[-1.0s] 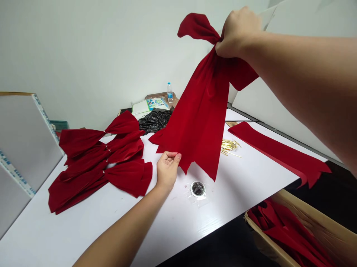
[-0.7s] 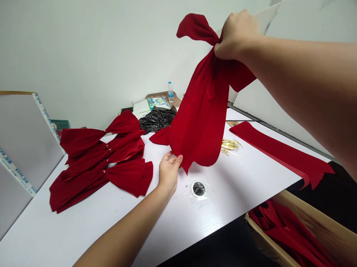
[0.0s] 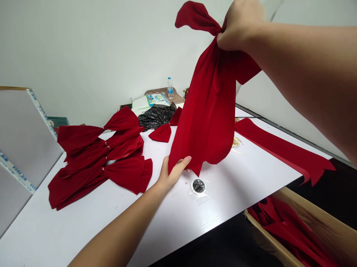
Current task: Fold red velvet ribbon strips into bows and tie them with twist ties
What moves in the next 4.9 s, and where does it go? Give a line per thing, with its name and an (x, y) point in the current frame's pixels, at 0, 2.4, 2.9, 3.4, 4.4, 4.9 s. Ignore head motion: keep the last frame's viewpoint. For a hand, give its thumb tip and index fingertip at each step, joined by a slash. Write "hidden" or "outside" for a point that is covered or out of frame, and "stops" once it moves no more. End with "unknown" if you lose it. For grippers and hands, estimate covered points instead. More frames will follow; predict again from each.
red velvet bow with long tails: (211, 90) hidden hidden (240, 150) (236, 146) (237, 147)
gold twist tie: hidden hidden (199, 119) (215, 132) (217, 129) hidden
left hand: (190, 156)/(190, 162) (217, 139)/(213, 133) (194, 127)/(193, 128) (202, 136)/(203, 137) (210, 134)/(216, 133) (215, 132)/(217, 134)

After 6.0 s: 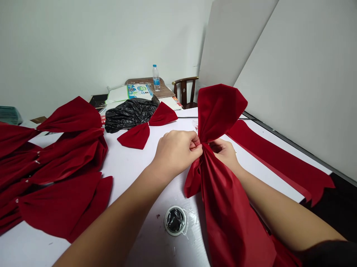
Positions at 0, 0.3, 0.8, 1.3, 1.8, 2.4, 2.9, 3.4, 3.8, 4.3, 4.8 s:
red velvet bow with long tails: (222, 171) (220, 173) (219, 173) (218, 174) (217, 176) (224, 173) (223, 178) (221, 185) (223, 178) (223, 173) (223, 174)
gold twist tie: (203, 144) (210, 146) (199, 150) (210, 147) (212, 149) (206, 148) (206, 160) (197, 176) (199, 160) (202, 148) (202, 147)
left hand: (196, 147)/(196, 149) (198, 146)/(197, 149) (195, 147)/(195, 151) (194, 148)/(195, 150) (195, 150)/(196, 153) (192, 140)/(192, 143) (190, 156)/(199, 163) (185, 162)/(195, 172) (193, 151)/(198, 153) (199, 148)/(199, 151) (196, 148)/(199, 151)
right hand: (198, 152)/(202, 149) (198, 152)/(202, 148) (199, 150)/(202, 149) (199, 152)/(202, 149) (200, 151)/(202, 151) (201, 148)/(203, 146) (198, 168)/(197, 158) (193, 179)/(197, 173) (198, 162)/(201, 150) (200, 154)/(204, 144) (199, 154)/(202, 151)

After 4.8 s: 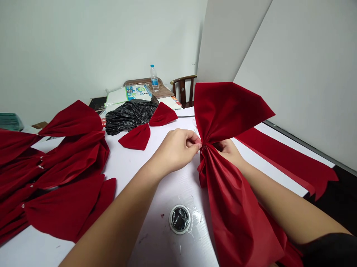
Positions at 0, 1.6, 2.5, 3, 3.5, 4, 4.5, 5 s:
left hand: (198, 146)/(200, 149) (192, 148)/(197, 147) (194, 144)/(198, 149) (199, 145)/(203, 146) (199, 149)/(200, 147) (200, 145)/(202, 147) (205, 144)/(203, 149) (202, 146)/(204, 145)

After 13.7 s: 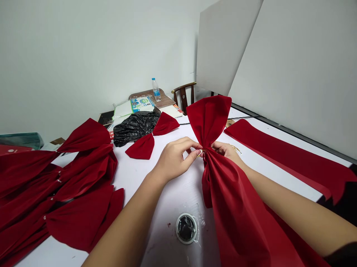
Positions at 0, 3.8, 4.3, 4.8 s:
red velvet bow with long tails: (226, 177) (319, 252) stops
red velvet ribbon strip: (290, 154) (290, 154) (290, 154) (277, 156)
left hand: (200, 152)/(203, 151) (193, 154)/(187, 163) stops

